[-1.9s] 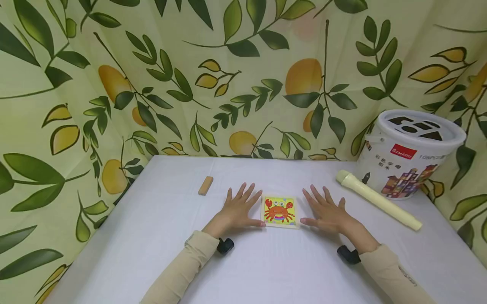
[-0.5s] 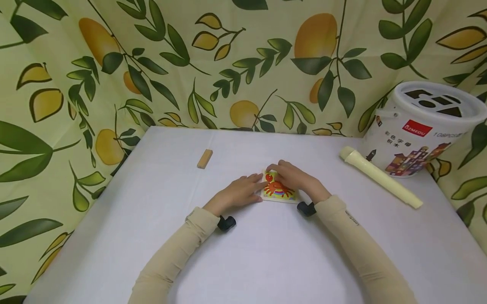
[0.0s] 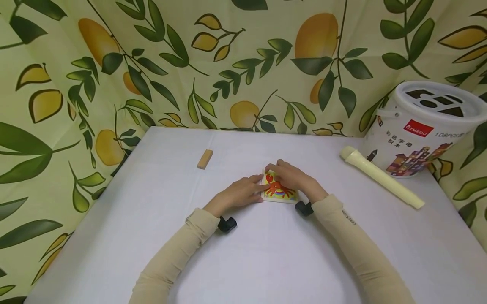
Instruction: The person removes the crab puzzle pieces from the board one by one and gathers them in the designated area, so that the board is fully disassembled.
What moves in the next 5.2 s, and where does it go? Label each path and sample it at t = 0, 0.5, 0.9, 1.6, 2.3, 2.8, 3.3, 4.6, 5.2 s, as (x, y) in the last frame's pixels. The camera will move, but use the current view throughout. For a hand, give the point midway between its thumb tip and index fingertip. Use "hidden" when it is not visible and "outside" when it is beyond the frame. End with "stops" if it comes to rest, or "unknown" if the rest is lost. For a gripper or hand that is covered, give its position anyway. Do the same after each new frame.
crab puzzle piece with left claw: (269, 178) (270, 177) (277, 174) (307, 177) hidden hidden hidden (308, 178) (308, 178)
crab puzzle piece with eyes: (280, 179) (280, 179) (280, 179) (280, 179) (279, 178) (279, 177) (279, 177) (292, 172) (323, 177)
right hand: (273, 177) (275, 175) (283, 169) (313, 174) (282, 176) (279, 180) (278, 180) (299, 168) (329, 174)

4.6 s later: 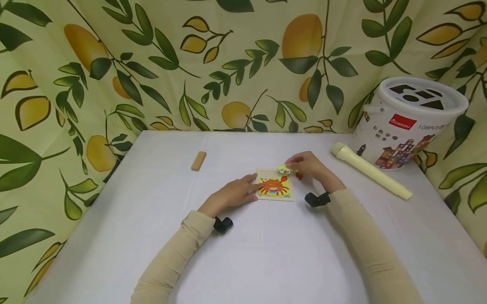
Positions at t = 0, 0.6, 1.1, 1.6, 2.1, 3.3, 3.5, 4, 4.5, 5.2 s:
crab puzzle piece with eyes: (284, 170) (314, 173) stops
crab puzzle piece with right claw: (284, 178) (284, 178) (284, 178) (283, 177) (284, 175) (330, 176) stops
right hand: (291, 166) (321, 170) (305, 169) (284, 180) (284, 175) (334, 170) (334, 171) (324, 168) (271, 179) (268, 182)

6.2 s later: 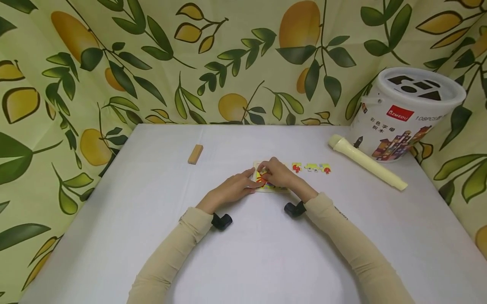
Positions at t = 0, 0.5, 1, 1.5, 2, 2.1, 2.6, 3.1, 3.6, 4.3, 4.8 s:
crab puzzle piece with left body edge: (259, 177) (260, 176) (260, 176) (261, 176) (262, 175) (268, 172) (299, 176) (299, 179) hidden hidden hidden
right hand: (263, 175) (264, 175) (264, 174) (266, 171) (267, 169) (271, 167) (304, 173) (305, 176) (281, 172) (272, 175) (273, 173)

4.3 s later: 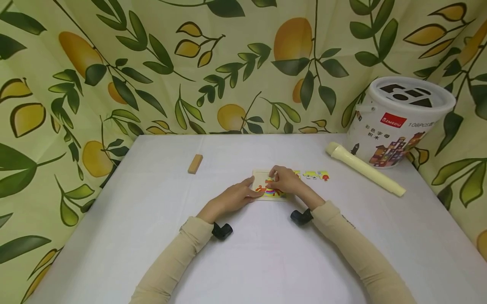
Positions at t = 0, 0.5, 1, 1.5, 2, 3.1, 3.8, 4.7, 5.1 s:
crab puzzle piece with orange body: (271, 182) (272, 181) (272, 180) (298, 181) (313, 188) hidden hidden (315, 189) (315, 189)
crab puzzle piece with right body edge: (280, 185) (280, 185) (280, 185) (280, 185) (280, 185) (279, 184) (281, 183) (329, 185) (328, 189)
right hand: (271, 183) (272, 180) (273, 179) (301, 174) (318, 182) (280, 186) (283, 180) (335, 179) (333, 185)

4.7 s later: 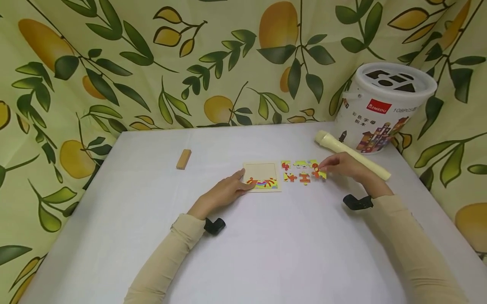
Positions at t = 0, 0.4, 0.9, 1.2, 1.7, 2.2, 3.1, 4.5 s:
crab puzzle corner piece with left legs: (252, 183) (252, 183) (252, 183) (250, 184) (251, 184) (251, 183) (288, 188) (290, 191)
right hand: (324, 168) (323, 174) (280, 176) (255, 181) (252, 186) (252, 184) (292, 183) (261, 183)

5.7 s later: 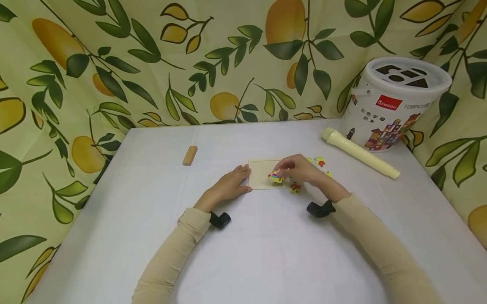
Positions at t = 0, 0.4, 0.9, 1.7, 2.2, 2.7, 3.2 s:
crab puzzle piece with striped belly: (275, 178) (314, 190) stops
crab puzzle corner piece with right legs: (277, 180) (277, 180) (277, 180) (277, 180) (277, 180) (298, 176) (332, 188)
right hand: (281, 174) (317, 186) (315, 188) (277, 184) (278, 180) (307, 174) (339, 183)

